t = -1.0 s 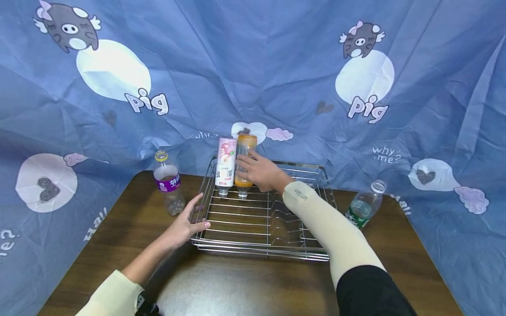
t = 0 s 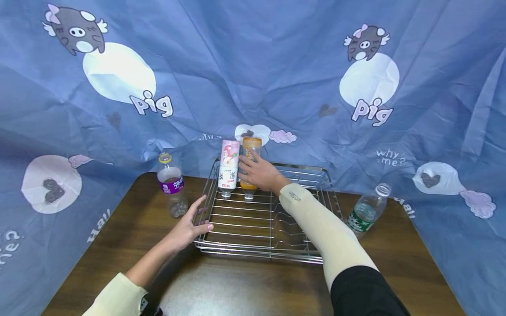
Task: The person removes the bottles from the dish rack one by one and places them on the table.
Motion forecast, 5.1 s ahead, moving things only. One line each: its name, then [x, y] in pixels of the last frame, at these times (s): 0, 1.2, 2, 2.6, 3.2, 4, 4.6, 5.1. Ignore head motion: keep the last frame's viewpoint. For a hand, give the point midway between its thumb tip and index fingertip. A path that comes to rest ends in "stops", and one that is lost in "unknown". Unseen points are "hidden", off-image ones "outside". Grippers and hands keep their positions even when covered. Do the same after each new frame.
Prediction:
clear plastic bottle with orange label: [251, 166] [252, 164] [255, 165] [260, 166] [262, 166] stops

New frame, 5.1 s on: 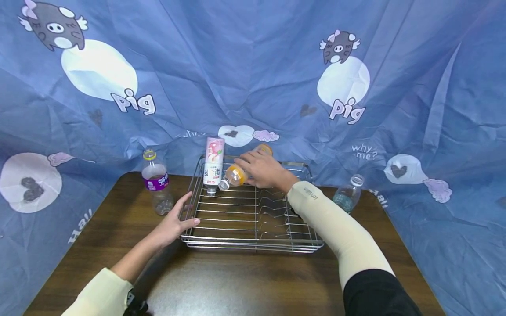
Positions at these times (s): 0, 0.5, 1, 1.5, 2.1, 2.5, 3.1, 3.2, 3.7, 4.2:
clear plastic bottle with orange label: [247, 166] [248, 165] [245, 165] [243, 160] [241, 159] [240, 157] [241, 160] stops
right hand: [239, 171] [239, 169] [240, 165] [237, 161] stops

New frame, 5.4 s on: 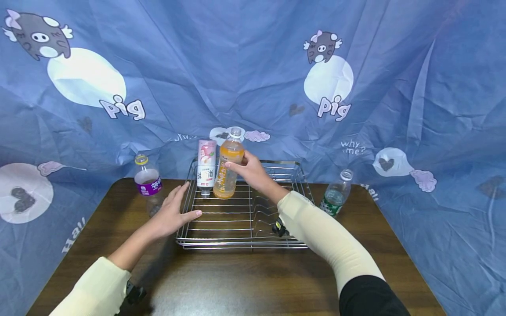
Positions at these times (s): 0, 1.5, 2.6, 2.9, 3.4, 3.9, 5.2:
clear plastic bottle with orange label: [229, 166] [221, 175] [221, 178] [221, 178] [222, 179] [216, 178] [187, 167]
left hand: [195, 194] [207, 181] [217, 182] [218, 181] [221, 185] [216, 185] [192, 174]
right hand: [227, 159] [221, 166] [220, 169] [220, 169] [222, 172] [225, 171] [237, 171]

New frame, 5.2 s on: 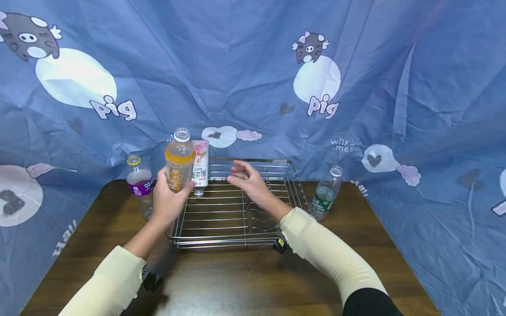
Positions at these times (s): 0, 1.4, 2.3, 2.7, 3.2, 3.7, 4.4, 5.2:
clear plastic bottle with orange label: [179, 167] [151, 178] [138, 204] [133, 206] [132, 210] stops
left hand: [185, 174] [161, 186] [146, 206] [142, 208] [141, 213] stops
right hand: [229, 169] [237, 170] [237, 171] [238, 171] [244, 171] [254, 172] [275, 174] [289, 178]

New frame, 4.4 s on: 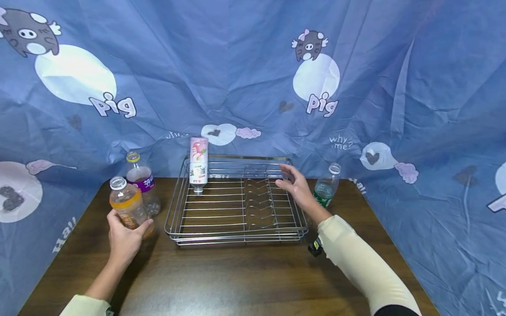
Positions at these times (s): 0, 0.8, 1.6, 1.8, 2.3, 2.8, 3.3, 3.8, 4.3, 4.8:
clear plastic bottle with orange label: [130, 209] [134, 207] [135, 208] [136, 207] [136, 206] [138, 207] [139, 208] stops
right hand: [275, 172] [288, 175] [290, 183] [290, 184] [291, 187] stops

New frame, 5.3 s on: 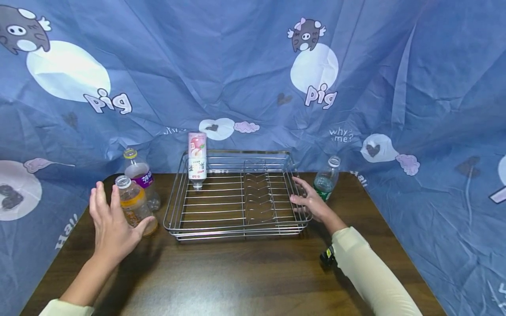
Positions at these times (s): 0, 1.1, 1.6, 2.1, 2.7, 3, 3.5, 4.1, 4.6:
left hand: [139, 201] [158, 192] [173, 188] [182, 176] [187, 174] [192, 172] [194, 171] stops

